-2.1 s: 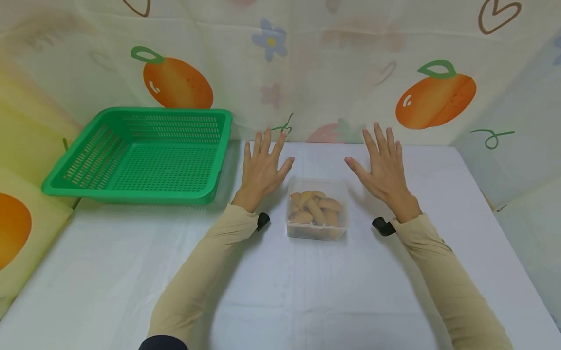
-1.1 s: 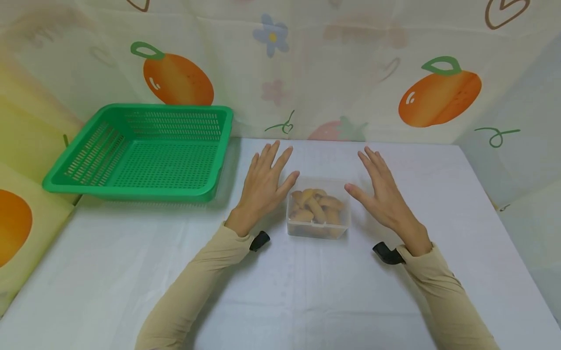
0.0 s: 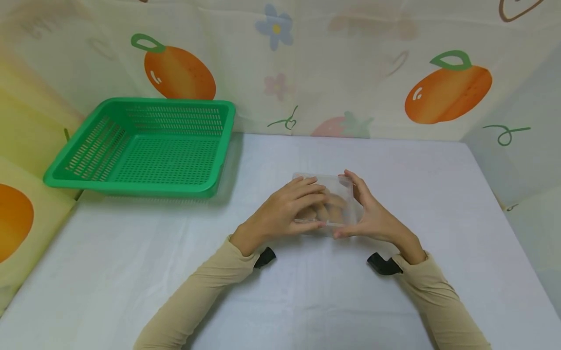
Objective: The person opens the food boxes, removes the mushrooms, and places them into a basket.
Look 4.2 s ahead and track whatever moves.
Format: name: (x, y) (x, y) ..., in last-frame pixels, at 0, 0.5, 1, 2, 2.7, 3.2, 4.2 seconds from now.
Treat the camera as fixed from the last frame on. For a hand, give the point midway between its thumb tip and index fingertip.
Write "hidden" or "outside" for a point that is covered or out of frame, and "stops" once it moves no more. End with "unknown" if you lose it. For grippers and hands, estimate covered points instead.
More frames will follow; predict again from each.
clear plastic box lid: (323, 199) (322, 200) (322, 199) (323, 199) (323, 198) (323, 194) (326, 175)
left hand: (321, 211) (320, 218) (320, 216) (319, 217) (321, 214) (318, 209) (287, 178)

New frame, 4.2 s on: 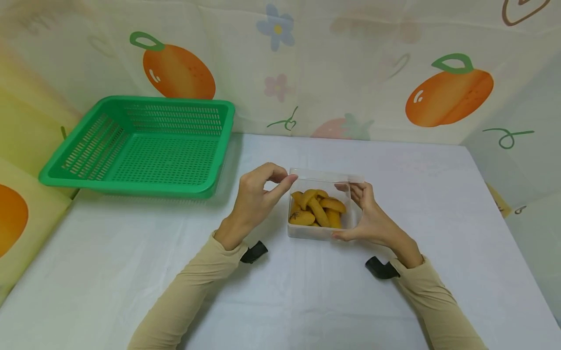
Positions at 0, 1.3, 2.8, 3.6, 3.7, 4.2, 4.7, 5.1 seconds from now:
clear plastic box lid: (326, 177) (324, 155) stops
yellow-brown mushroom: (316, 207) (316, 207) (302, 198) (297, 192) (289, 189) (251, 170) (213, 155) (197, 154)
left hand: (287, 180) (308, 200) (293, 198) (286, 195) (280, 192) (243, 174) (206, 158) (188, 156)

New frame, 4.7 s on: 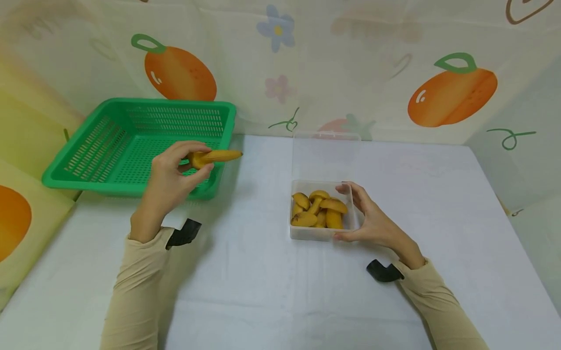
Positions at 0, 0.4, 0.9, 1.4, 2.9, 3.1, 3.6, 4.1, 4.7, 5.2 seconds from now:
yellow-brown mushroom: (214, 157) (198, 156) (184, 159) (185, 163) (180, 182) stops
left hand: (207, 159) (189, 157) (176, 159) (177, 163) (192, 162) (201, 163) (234, 175) (261, 190) (290, 212) (301, 217)

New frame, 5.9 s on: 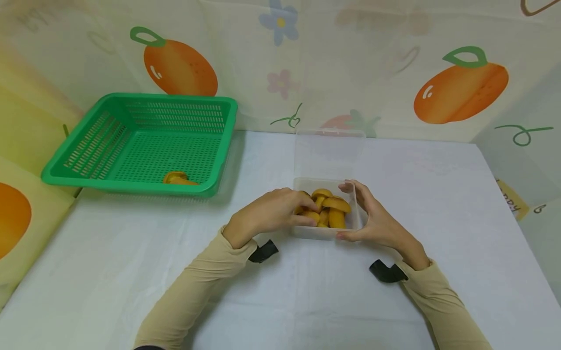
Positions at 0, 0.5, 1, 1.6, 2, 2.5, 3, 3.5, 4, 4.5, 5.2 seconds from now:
yellow-brown mushroom: (309, 217) (316, 213) (309, 199) (302, 199) (296, 196) (256, 170) (208, 148) (192, 148) (191, 157) (193, 163) (194, 170)
left hand: (312, 220) (311, 209) (303, 199) (296, 200) (286, 193) (247, 168) (198, 146) (183, 145) (187, 154) (191, 161) (194, 164)

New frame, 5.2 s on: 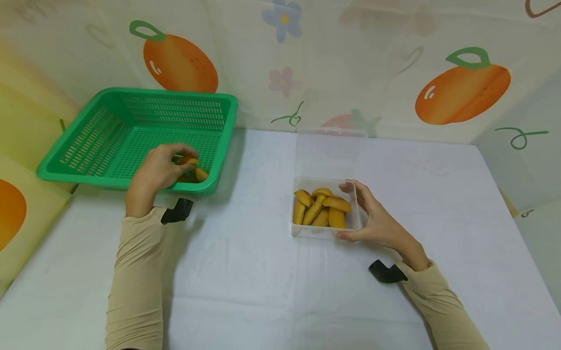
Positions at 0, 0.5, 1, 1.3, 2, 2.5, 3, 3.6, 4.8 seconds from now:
left hand: (193, 162) (192, 160) (203, 157) (214, 160) (261, 178) (289, 188) (314, 197) (334, 206) (328, 222)

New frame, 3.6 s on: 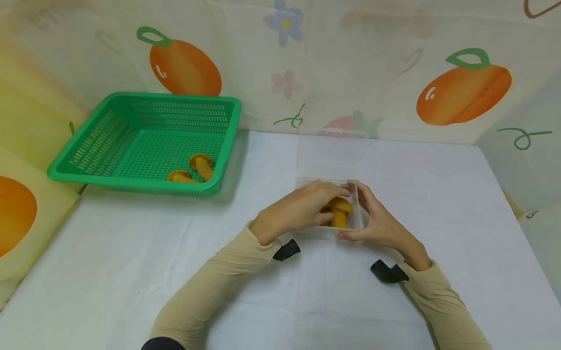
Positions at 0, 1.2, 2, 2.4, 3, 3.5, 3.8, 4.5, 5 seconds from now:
yellow-brown mushroom: (339, 211) (330, 209) (317, 203) (291, 191) (256, 179) (222, 158) (199, 150) (175, 151) (168, 155)
left hand: (336, 206) (329, 222) (313, 203) (288, 190) (253, 179) (217, 157) (194, 148) (169, 148) (163, 151)

